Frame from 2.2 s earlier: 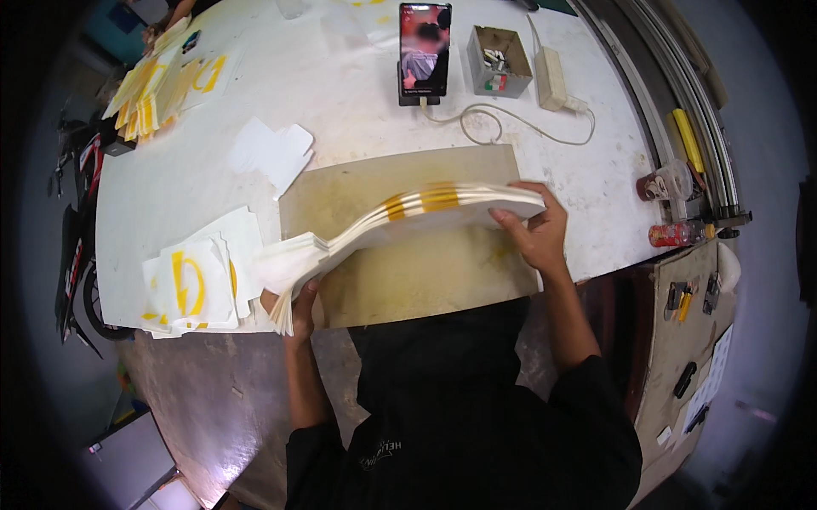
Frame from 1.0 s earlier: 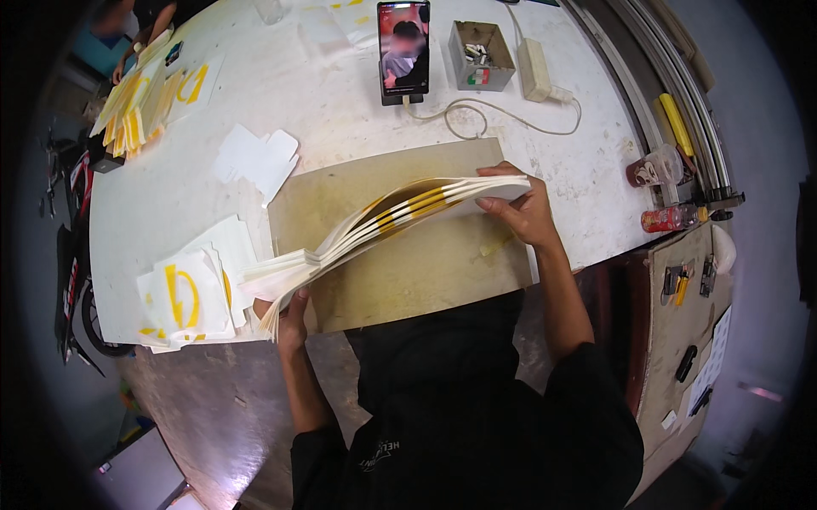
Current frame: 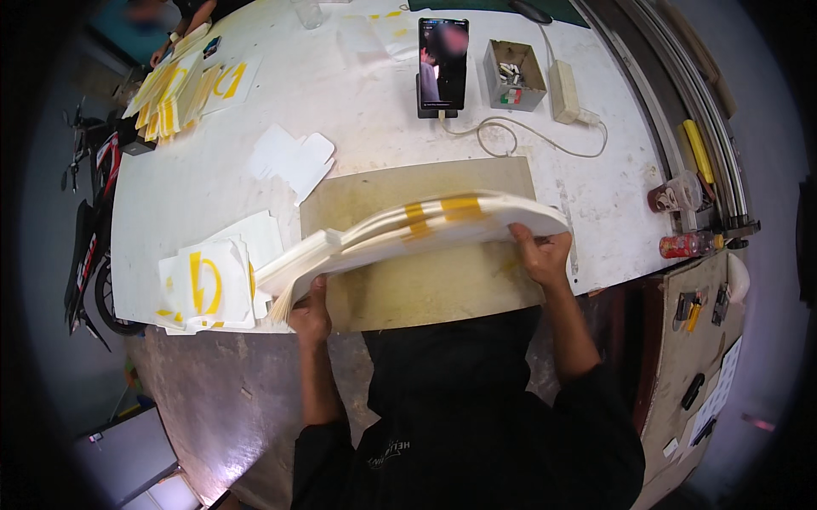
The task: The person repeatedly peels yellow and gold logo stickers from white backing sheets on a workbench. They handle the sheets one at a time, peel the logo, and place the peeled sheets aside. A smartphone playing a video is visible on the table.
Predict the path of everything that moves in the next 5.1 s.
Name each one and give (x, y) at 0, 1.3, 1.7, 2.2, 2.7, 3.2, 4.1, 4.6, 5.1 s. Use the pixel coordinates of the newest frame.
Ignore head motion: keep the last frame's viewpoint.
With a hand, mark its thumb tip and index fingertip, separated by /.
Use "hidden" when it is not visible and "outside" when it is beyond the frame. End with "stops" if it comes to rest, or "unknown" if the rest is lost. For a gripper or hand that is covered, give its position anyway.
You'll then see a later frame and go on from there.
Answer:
stack of white sheets with yellow logo: (415, 226) (420, 241) (411, 253) (410, 252) (413, 251) (412, 253) (415, 254) (414, 255) (421, 254)
left hand: (317, 276)/(303, 262) (326, 279)/(313, 267) (341, 272)/(323, 249) (329, 251)/(320, 230) (325, 240)/(316, 225) (368, 280)/(354, 250) (314, 228)/(327, 230) (301, 223)/(326, 222) (357, 262)/(379, 247)
right hand: (507, 225)/(515, 211) (496, 241)/(500, 227) (492, 243)/(494, 230) (489, 245)/(491, 222) (489, 245)/(491, 224) stops

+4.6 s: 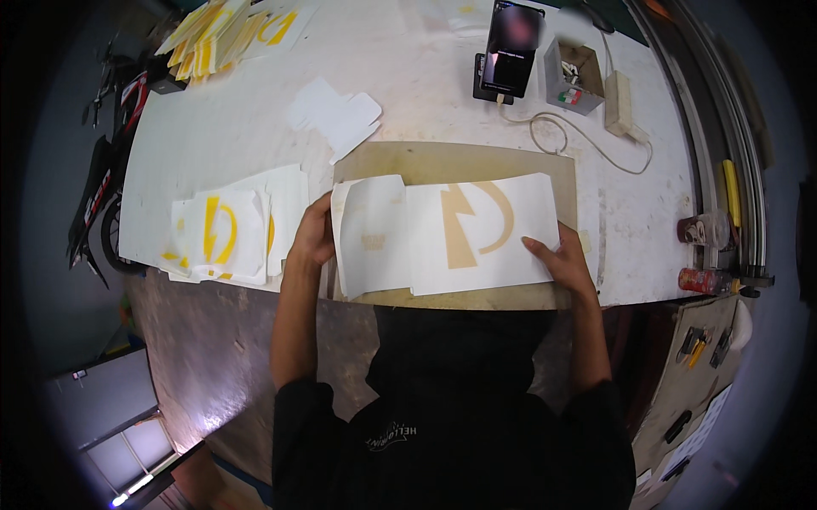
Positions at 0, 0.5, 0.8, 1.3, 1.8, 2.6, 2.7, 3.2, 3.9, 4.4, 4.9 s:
stack of white sheets with yellow logo: (447, 236) (456, 236) (465, 238) (464, 238) (463, 239) (446, 234) (445, 233) (450, 231) (451, 233) (449, 235) (440, 238)
left hand: (334, 182)/(360, 185) (393, 233)/(416, 221) (439, 276)/(419, 223) (449, 275)/(425, 226) (460, 282)/(455, 246) (350, 215)/(365, 216) (362, 217)/(366, 216) (365, 205)/(366, 197) (386, 220)/(379, 172) (401, 245)/(410, 192) (413, 269)/(435, 221)
right hand: (525, 240)/(528, 223) (527, 240)/(530, 224) (527, 239)/(531, 225) (528, 239)/(532, 225) (528, 239)/(533, 226) (527, 240)/(540, 211) (528, 240)/(541, 211) (527, 204)/(529, 189) (514, 215)/(523, 177) (499, 248)/(509, 182) (457, 276)/(447, 227)

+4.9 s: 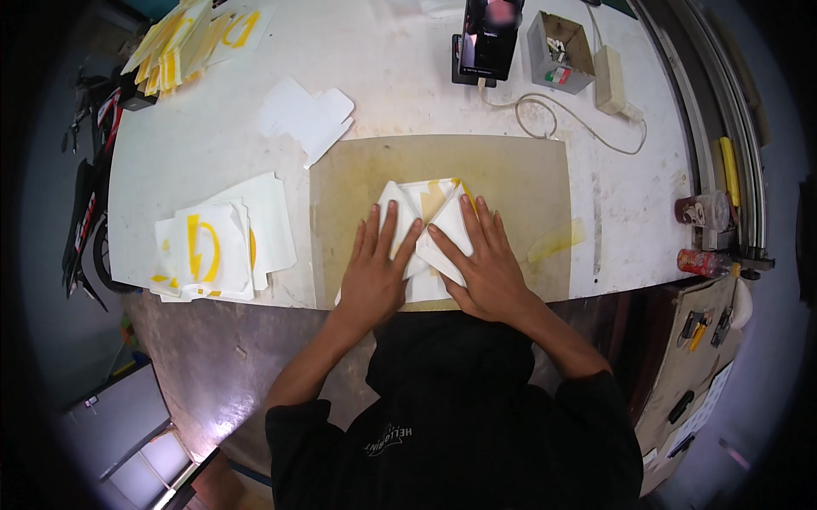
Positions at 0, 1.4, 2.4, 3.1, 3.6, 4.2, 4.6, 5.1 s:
left hand: (400, 271)/(418, 221) (343, 199)/(309, 189) (384, 247)/(367, 197) (373, 215)/(332, 181) (449, 265)/(402, 219) (375, 219)/(326, 186) (424, 249)/(374, 211) (351, 196)/(317, 179)
right hand: (446, 276)/(431, 227) (500, 238)/(514, 175) stops

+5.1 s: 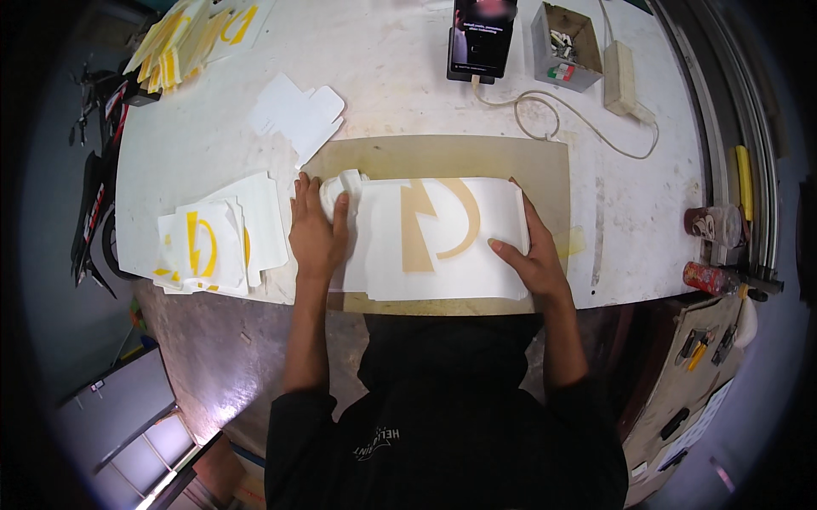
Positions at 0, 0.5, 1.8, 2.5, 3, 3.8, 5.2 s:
left hand: (343, 196)/(310, 179) (376, 222)/(329, 190) (425, 279)/(372, 231) (418, 273)/(362, 231) (383, 237)/(329, 201) (322, 199)/(293, 178) (331, 258)/(305, 237)

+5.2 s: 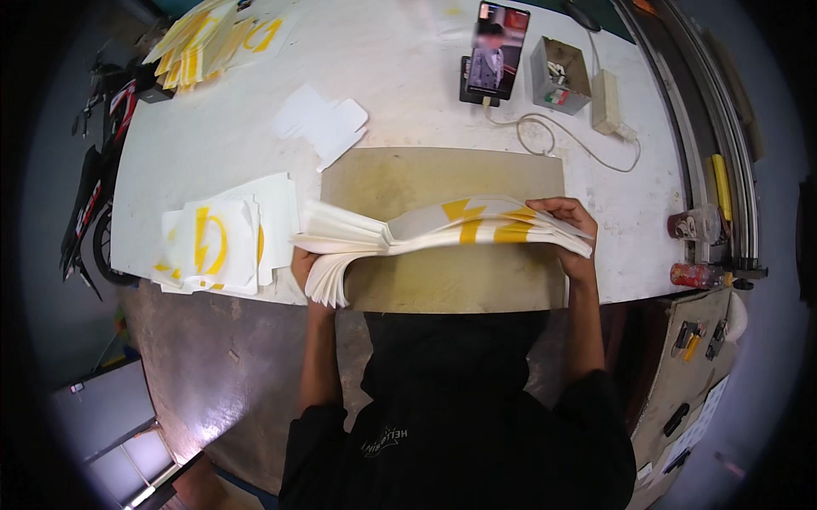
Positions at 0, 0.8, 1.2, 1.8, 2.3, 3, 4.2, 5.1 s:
stack of white sheets with yellow logo: (444, 227) (429, 229) (426, 228) (431, 207) (432, 222) (435, 216) (428, 177) (428, 193)
left hand: (348, 256)/(322, 235) (331, 254)/(317, 235) (318, 255)/(315, 242) (330, 243)/(330, 234) (337, 257)/(334, 243) (332, 247)/(322, 234) (333, 253)/(319, 232) (352, 257)/(338, 245)
right hand: (538, 226)/(542, 205) (528, 228)/(535, 210) (521, 230)/(530, 213) (520, 218)/(527, 205) (523, 222)/(531, 212) (524, 223)/(530, 211) (525, 218)/(540, 193) (513, 235)/(523, 222)

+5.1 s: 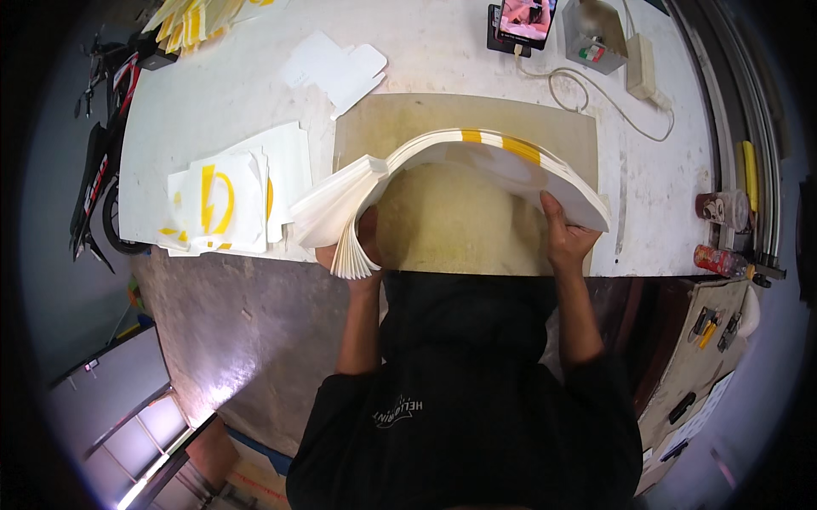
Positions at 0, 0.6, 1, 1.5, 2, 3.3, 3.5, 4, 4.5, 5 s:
stack of white sheets with yellow logo: (453, 144) (447, 158) (445, 156) (447, 161) (442, 161) (442, 170) (445, 169) (443, 168) (437, 170) (436, 169)
left hand: (367, 212)/(352, 199) (355, 219)/(341, 207) (348, 215)/(335, 203) (345, 216)/(333, 206) (364, 164)/(345, 153) (409, 248)/(392, 227) (411, 246)/(392, 223) (411, 245)/(387, 219) (418, 249)/(391, 221) (423, 251)/(392, 222)
right hand: (543, 195)/(554, 181) (541, 199)/(550, 185) (534, 198)/(542, 186) (535, 200)/(545, 188) (532, 152)/(538, 144) (546, 161)/(563, 157) (560, 170)/(567, 167) (556, 167)/(563, 162) stops

